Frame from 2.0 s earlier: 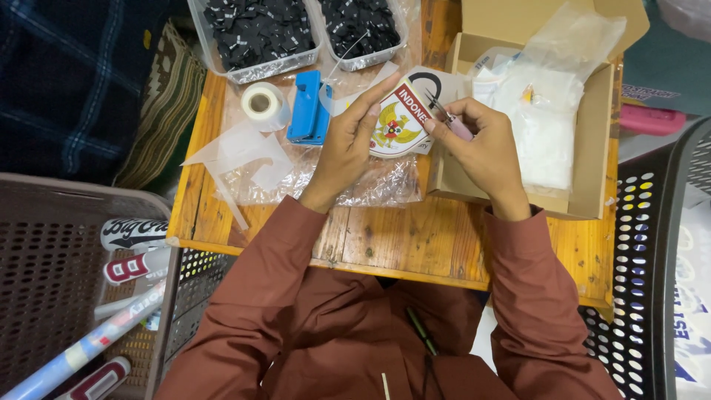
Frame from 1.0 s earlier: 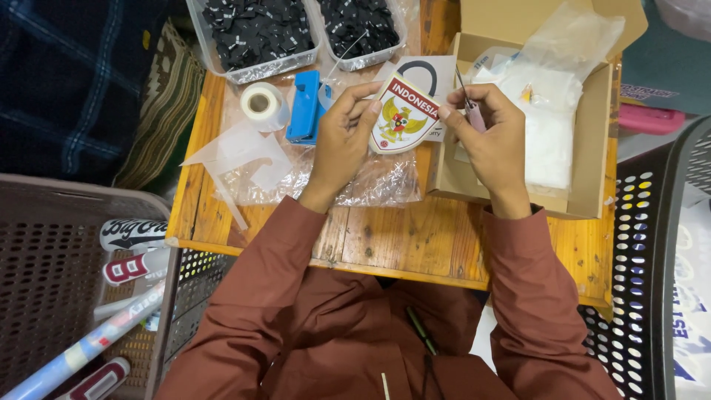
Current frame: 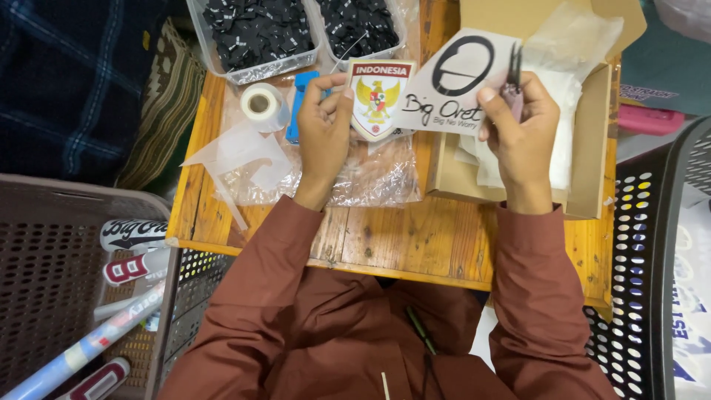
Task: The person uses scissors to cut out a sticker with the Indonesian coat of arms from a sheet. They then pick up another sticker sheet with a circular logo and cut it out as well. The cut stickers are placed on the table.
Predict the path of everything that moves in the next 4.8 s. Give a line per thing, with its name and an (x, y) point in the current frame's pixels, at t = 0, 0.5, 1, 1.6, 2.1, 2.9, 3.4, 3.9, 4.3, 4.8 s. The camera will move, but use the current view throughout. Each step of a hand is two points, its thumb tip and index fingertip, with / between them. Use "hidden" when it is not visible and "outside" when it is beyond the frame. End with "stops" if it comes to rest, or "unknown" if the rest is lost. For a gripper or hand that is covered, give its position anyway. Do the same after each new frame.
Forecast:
trimmed Indonesia shield sticker: (378, 99) (399, 107) (394, 107) (354, 76) (385, 123) stops
Big Oret circular logo sheet: (459, 83) (430, 100) (429, 100) (484, 66) (454, 84) (443, 91) stops
pink-handled thread snips: (512, 89) (478, 106) (476, 106) (536, 81) (506, 90) (498, 91) stops
translucent offcut with cut-out hole: (242, 157) (242, 157) (242, 157) (242, 157) (242, 157) (242, 157) (260, 157) (263, 170) (265, 174) (253, 173)
left hand: (348, 91)/(347, 86) (379, 111)/(379, 91) (388, 113)/(378, 84) (337, 87)/(321, 64) (375, 127)/(382, 103) (355, 130)/(354, 129) (279, 165)/(240, 125) (272, 157)/(235, 136) (267, 161)/(244, 161) (242, 148)/(238, 141)
right hand: (482, 91)/(492, 90) (451, 106)/(461, 98) (451, 105)/(459, 99) (506, 75)/(518, 81) (479, 87)/(488, 92) (471, 89)/(484, 92) stops

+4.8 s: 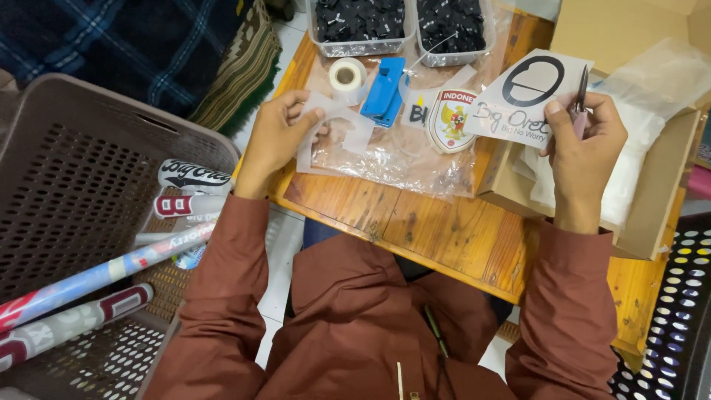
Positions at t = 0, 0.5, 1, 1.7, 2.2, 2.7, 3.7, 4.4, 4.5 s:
Big Oret circular logo sheet: (529, 98) (529, 96) (530, 99) (528, 97) (528, 99) (537, 95) (554, 91) (499, 108) (497, 100)
pink-handled thread snips: (580, 110) (579, 109) (582, 111) (583, 110) (583, 109) (588, 111) (607, 109) (553, 120) (557, 119)
curved translucent offcut strip: (439, 88) (439, 88) (434, 88) (363, 160) (388, 169) (354, 145) hidden hidden hidden
left hand: (322, 112)/(320, 104) (321, 110)/(313, 97) (408, 73)/(399, 76) (315, 111)/(306, 112) (399, 161)/(403, 141) (363, 117)/(359, 114) (446, 166)/(447, 120) (474, 107)/(485, 81) (472, 99)/(483, 75)
right hand: (551, 102)/(563, 106) (552, 101)/(563, 105) (556, 105)/(566, 109) (551, 102)/(567, 108) (553, 102)/(565, 108) (560, 101)/(572, 107) (580, 99)/(592, 104) (527, 111)/(538, 116) (532, 111)/(540, 113)

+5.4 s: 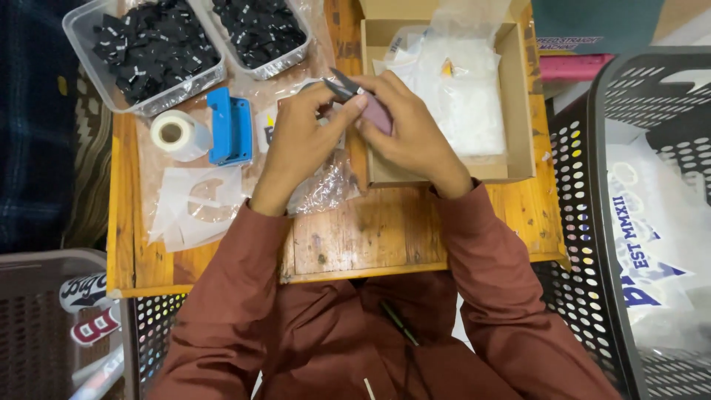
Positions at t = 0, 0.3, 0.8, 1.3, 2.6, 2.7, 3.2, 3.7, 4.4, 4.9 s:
pink-handled thread snips: (364, 102) (359, 96) (360, 114) (346, 113) (361, 110) (362, 110) (364, 86) (367, 90) (428, 51) (432, 61)
Indonesia shield sticker on translucent sheet: hidden hidden hidden hidden (345, 81) (344, 87) (339, 80) (335, 97) (344, 78) (355, 74)
clear plastic bag of white sheets: (463, 80) (463, 80) (463, 80) (445, 84) (390, 69) stops
left hand: (365, 101)/(369, 100) (346, 83)/(345, 117) (348, 91)/(345, 111) (332, 80)/(332, 106) (339, 86)/(352, 85) (344, 87)/(352, 82) (343, 89)/(347, 62) (334, 88)/(334, 60) (321, 79)/(303, 49) (331, 78)/(327, 52)
right hand: (359, 119)/(344, 79) (357, 117)/(365, 62) (491, 53)/(492, 54) (459, 61)/(458, 63) (382, 95)/(371, 92) (386, 98)/(368, 93) (365, 98)/(374, 76) (365, 104)/(377, 89) (425, 63)/(430, 52) (392, 62)/(405, 74)

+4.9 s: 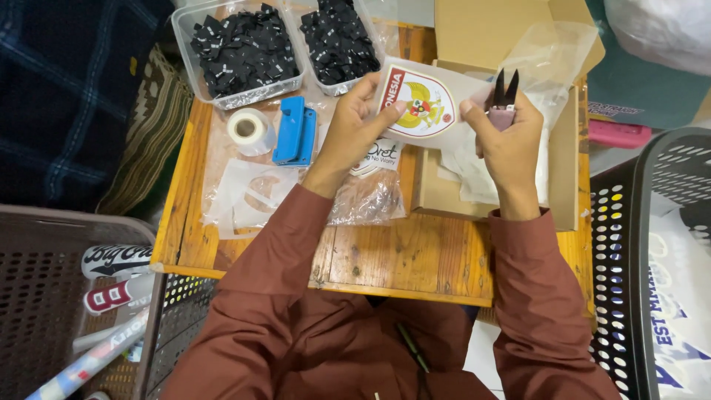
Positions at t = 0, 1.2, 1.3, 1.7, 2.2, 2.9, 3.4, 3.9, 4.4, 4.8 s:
pink-handled thread snips: (502, 107) (507, 111) (501, 111) (486, 117) (449, 139) (442, 133) (446, 135) (444, 135) (443, 126) (441, 122)
Indonesia shield sticker on translucent sheet: (428, 106) (431, 102) (431, 96) (423, 107) (367, 67) (381, 73) (384, 78) stops
left hand: (406, 106)/(406, 83) (423, 129)/(414, 108) (419, 125)/(411, 102) (424, 129)/(416, 115) (392, 90)/(389, 87) (412, 98)/(406, 108) (415, 108)/(407, 107) stops
right hand: (465, 101)/(474, 114) (474, 93)/(478, 111) (468, 99)/(471, 109) (455, 106)/(456, 113) (455, 108)/(421, 114) (449, 116)/(421, 124) stops

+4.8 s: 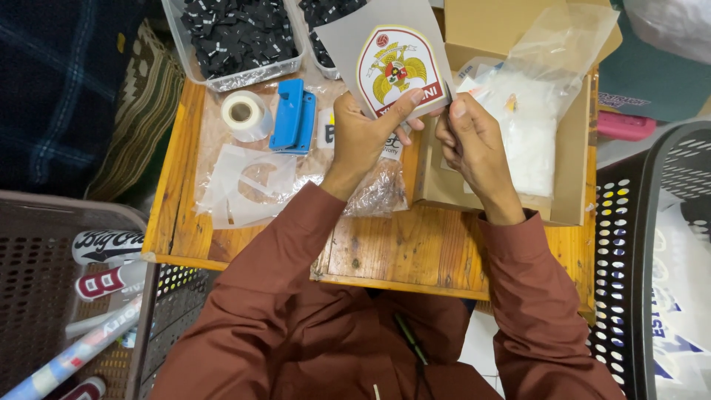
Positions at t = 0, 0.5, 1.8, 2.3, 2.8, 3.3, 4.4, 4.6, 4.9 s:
pink-handled thread snips: (449, 109) (449, 106) (449, 100) (452, 99) stops
Indonesia shield sticker on translucent sheet: (390, 62) (390, 64) (394, 66) (398, 69) (399, 70) (402, 71) (409, 73) stops
left hand: (427, 94)/(417, 96) (427, 94)/(417, 96) (428, 99)/(420, 102) (431, 104)/(423, 105) (431, 104)/(422, 109) (432, 110)/(422, 110) (438, 116)/(430, 113) stops
right hand: (459, 104)/(433, 111) (459, 104)/(433, 114) (460, 103)/(437, 116) (462, 102)/(440, 116) (462, 101)/(442, 116) (461, 101)/(444, 118) (465, 99)/(455, 109) stops

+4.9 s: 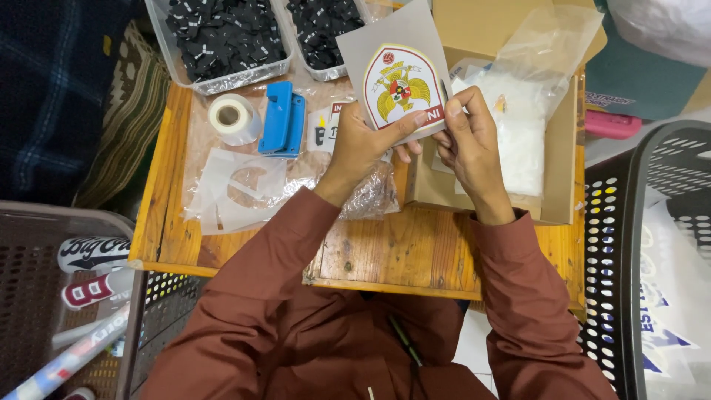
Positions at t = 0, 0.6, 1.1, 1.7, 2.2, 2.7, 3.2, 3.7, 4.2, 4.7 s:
pink-handled thread snips: (444, 98) (444, 98) (449, 108) (460, 132) (449, 104) (454, 95) stops
Indonesia shield sticker on translucent sheet: (398, 76) (394, 80) (395, 82) (377, 70) (397, 81) (406, 93) (405, 92) (404, 91) (406, 96) (406, 97)
left hand: (427, 118)/(421, 114) (414, 104)/(411, 98) (415, 105)/(409, 100) (398, 89)/(396, 101) (416, 101)/(411, 102) (429, 117)/(423, 111) stops

